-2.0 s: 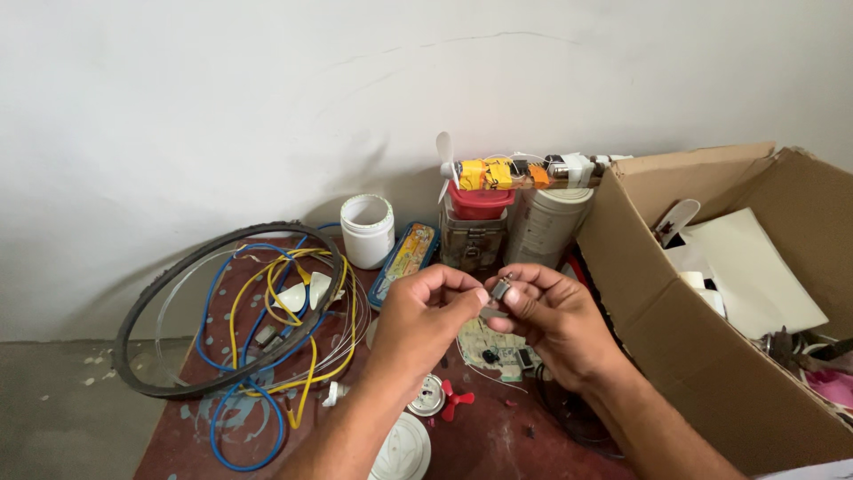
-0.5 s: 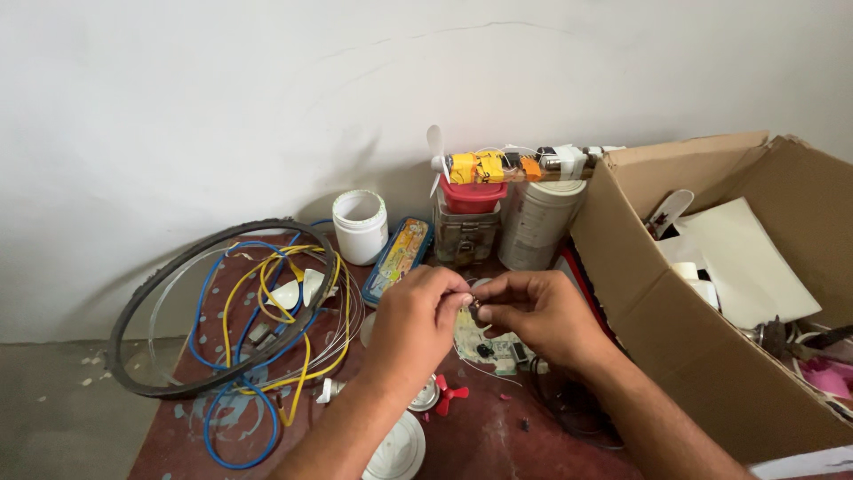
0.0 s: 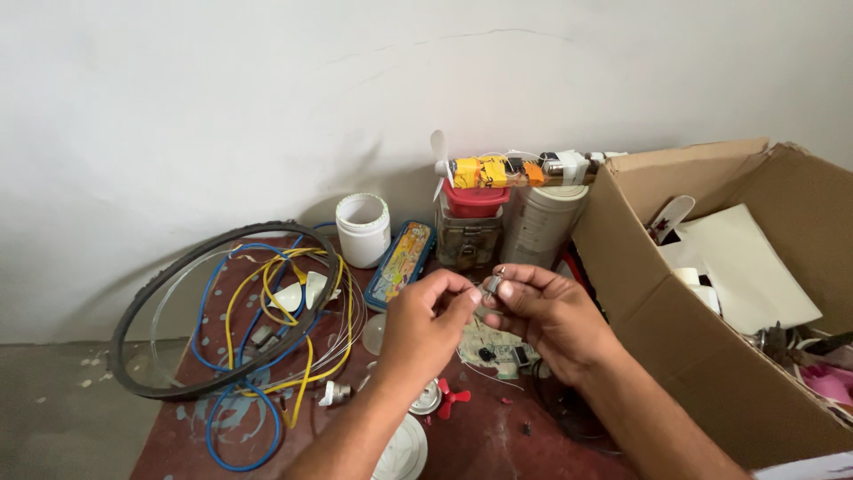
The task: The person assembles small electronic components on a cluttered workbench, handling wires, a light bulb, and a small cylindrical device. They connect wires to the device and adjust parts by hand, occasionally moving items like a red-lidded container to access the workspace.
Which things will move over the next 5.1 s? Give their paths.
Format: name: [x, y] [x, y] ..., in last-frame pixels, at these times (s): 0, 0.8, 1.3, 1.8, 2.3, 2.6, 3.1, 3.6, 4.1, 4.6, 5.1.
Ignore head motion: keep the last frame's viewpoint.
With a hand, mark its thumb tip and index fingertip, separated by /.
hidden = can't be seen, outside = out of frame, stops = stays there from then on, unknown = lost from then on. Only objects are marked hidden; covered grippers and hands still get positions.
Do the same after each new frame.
small metal DC motor armature: [492, 287] [482, 297] [479, 309] [483, 306] [479, 311] [486, 295] [490, 286] [500, 280] [557, 246] [636, 197] [710, 177]
left hand: [476, 292]/[474, 294] [479, 315]/[474, 307] [472, 298]/[468, 295] [474, 300]/[471, 294] [471, 294]/[468, 288] [473, 291]/[473, 290] [479, 294]/[479, 292] [474, 304]/[479, 312] [465, 325]/[475, 336] [415, 337]/[423, 330] [369, 333]/[372, 318]
right hand: [508, 286]/[499, 278] [490, 302]/[484, 289] [489, 311]/[480, 297] [494, 311]/[490, 300] [491, 317]/[481, 304] [501, 297]/[489, 286] [505, 287]/[496, 284] [516, 282]/[506, 277] [567, 250]/[558, 250] [644, 199]/[638, 199] [718, 186]/[710, 179]

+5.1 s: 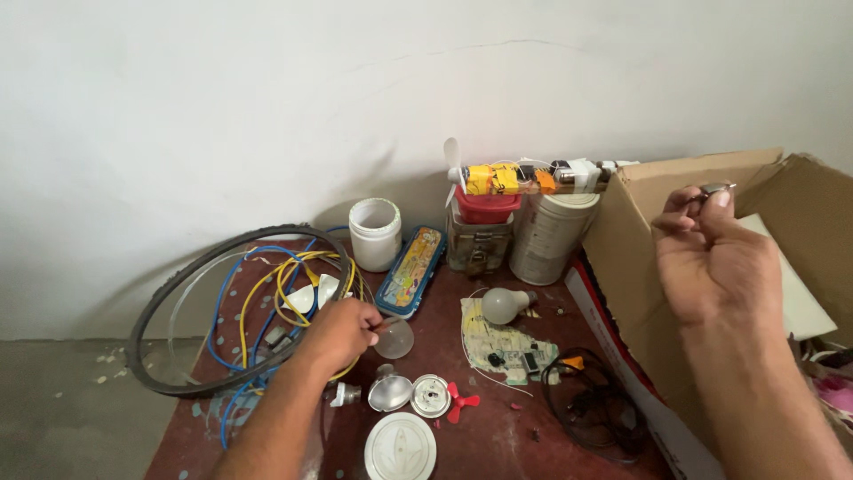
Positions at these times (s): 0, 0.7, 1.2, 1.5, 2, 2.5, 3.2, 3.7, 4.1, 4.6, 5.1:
small metal DC motor armature: [714, 189] [511, 228] [531, 269] [529, 276] [521, 283] [510, 293] [483, 311] [492, 308] [504, 292] stops
left hand: [377, 339]/[380, 325] [459, 251]/[484, 258] [492, 285]/[494, 282] [498, 306]/[506, 302] [491, 310]/[496, 310] [499, 309]/[499, 309] [472, 289]/[476, 286] [472, 291]/[473, 290] [484, 292]/[489, 283] [490, 306]/[494, 297] [496, 313]/[497, 303]
right hand: [722, 198]/[714, 191] [521, 230]/[518, 213] [541, 270]/[533, 266] [539, 279]/[531, 272] [534, 283]/[526, 279] [521, 292]/[518, 284] [492, 322]/[485, 309] [501, 306]/[491, 295] [512, 298]/[502, 284] [517, 292]/[507, 281] [519, 289]/[511, 281]

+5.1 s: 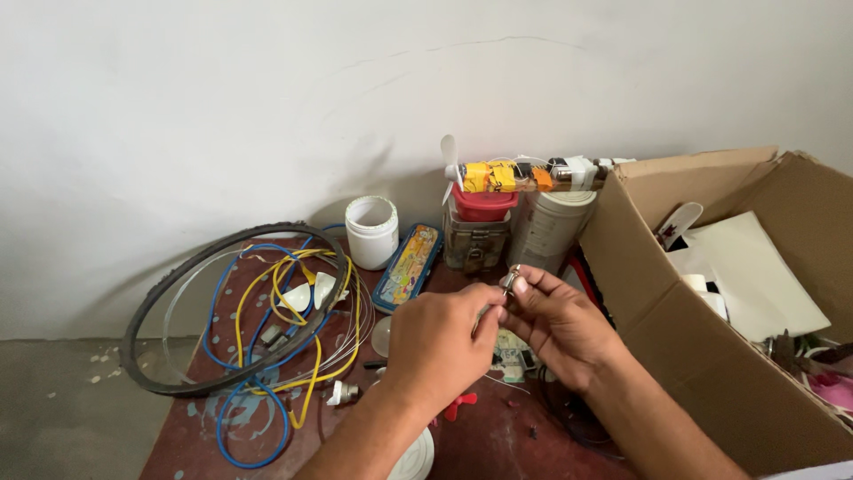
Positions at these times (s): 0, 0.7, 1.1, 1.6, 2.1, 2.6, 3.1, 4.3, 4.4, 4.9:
small metal DC motor armature: [509, 281] [488, 308] [490, 305] [509, 295] [512, 292] [506, 288] [500, 288] [486, 307] [488, 307] [499, 291]
left hand: [501, 308]/[502, 298] [485, 289]/[485, 286] [478, 290]/[476, 289] [495, 289]/[502, 283] [495, 302]/[506, 289] [499, 308]/[495, 305] [495, 306]/[495, 292] [473, 293]/[473, 292] [476, 289]/[476, 288] [483, 298]/[484, 292]
right hand: [522, 284]/[514, 276] [496, 304]/[489, 296] [499, 306]/[492, 293] [523, 300]/[515, 283] [525, 296]/[513, 281] [520, 291]/[508, 284] [509, 293]/[502, 283] [494, 307]/[486, 295] [494, 305]/[486, 294] [511, 291]/[499, 283]

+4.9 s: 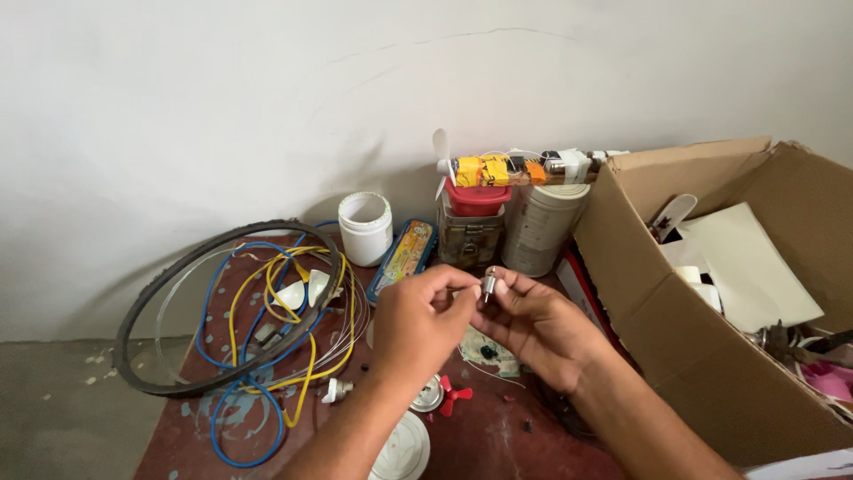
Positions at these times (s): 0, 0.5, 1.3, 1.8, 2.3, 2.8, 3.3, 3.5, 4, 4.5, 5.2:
small metal DC motor armature: [488, 285] [491, 282] [476, 293] [470, 296] [484, 290] [490, 285] [483, 286] [479, 289] [476, 297] [484, 294] [473, 309]
left hand: [471, 292]/[472, 287] [482, 300]/[483, 292] [470, 290]/[469, 283] [458, 282]/[457, 278] [470, 290]/[473, 282] [470, 301]/[476, 292] [472, 302]/[474, 293] [474, 303]/[478, 297] [469, 298]/[468, 287] [468, 299]/[472, 288] [468, 295]/[465, 287]
right hand: [500, 286]/[488, 277] [506, 284]/[494, 279] [478, 296]/[474, 291] [480, 295]/[472, 285] [497, 293]/[485, 276] [503, 287]/[492, 272] [486, 289]/[476, 281] [483, 295]/[470, 284] [483, 297]/[472, 288] [496, 291]/[482, 283] [482, 306]/[469, 294]

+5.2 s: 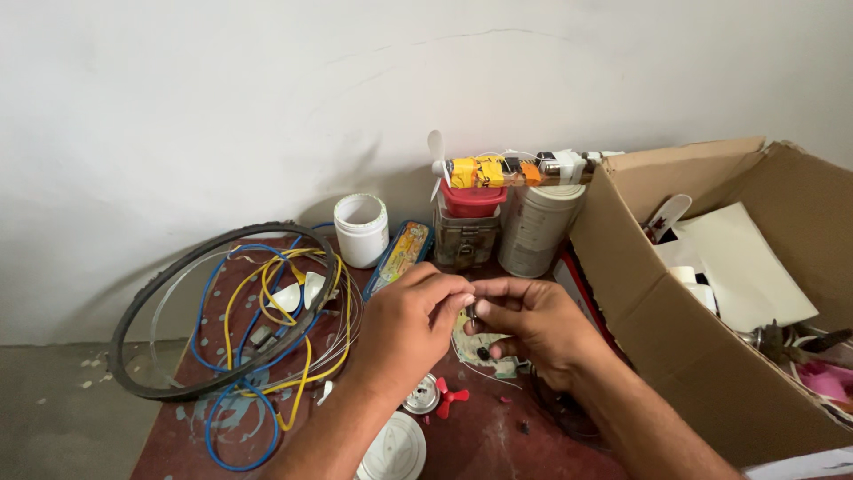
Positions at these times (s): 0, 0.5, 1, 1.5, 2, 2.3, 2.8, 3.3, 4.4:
small metal DC motor armature: [472, 309] [474, 308] [489, 294] [490, 292] [479, 292] [472, 310] [473, 307] [487, 288] [472, 312]
left hand: [466, 296]/[464, 288] [464, 291]/[459, 286] [472, 306]/[474, 293] [470, 313]/[477, 304] [473, 316]/[471, 308] [469, 307]/[473, 297] [462, 297]/[459, 292] [469, 304]/[474, 293] [468, 298]/[466, 289]
right hand: [481, 306]/[468, 295] [483, 307]/[470, 296] [502, 295]/[492, 281] [505, 292]/[493, 282] [488, 300]/[481, 291] [478, 314]/[470, 305] [483, 307]/[472, 297] [504, 291]/[493, 282] [481, 312]/[471, 303]

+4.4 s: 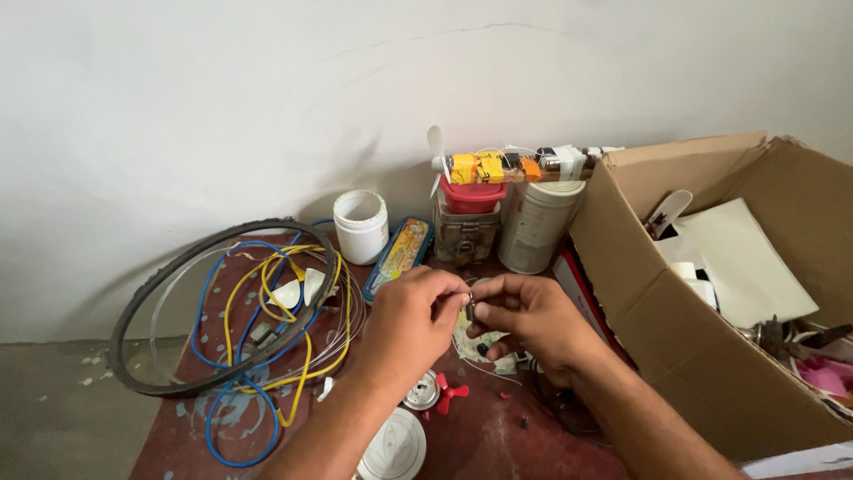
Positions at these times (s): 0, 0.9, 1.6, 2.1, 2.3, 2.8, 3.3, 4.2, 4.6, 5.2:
small metal DC motor armature: [471, 309] [485, 292] [470, 312] [480, 296] [483, 290] [480, 295] [473, 311] stops
left hand: [467, 295]/[464, 286] [470, 312]/[475, 305] [464, 297]/[465, 289] [466, 296]/[464, 288] [469, 301]/[471, 293] [464, 315]/[469, 307] [462, 320]/[462, 315] [465, 300]/[460, 292] [469, 302]/[466, 294] [466, 296]/[463, 289]
right hand: [479, 309]/[469, 301] [497, 287]/[488, 284] [477, 312]/[468, 303] [494, 296]/[479, 289] [499, 292]/[486, 286] [489, 291]/[484, 288] [479, 305]/[477, 294] [480, 311]/[472, 302] stops

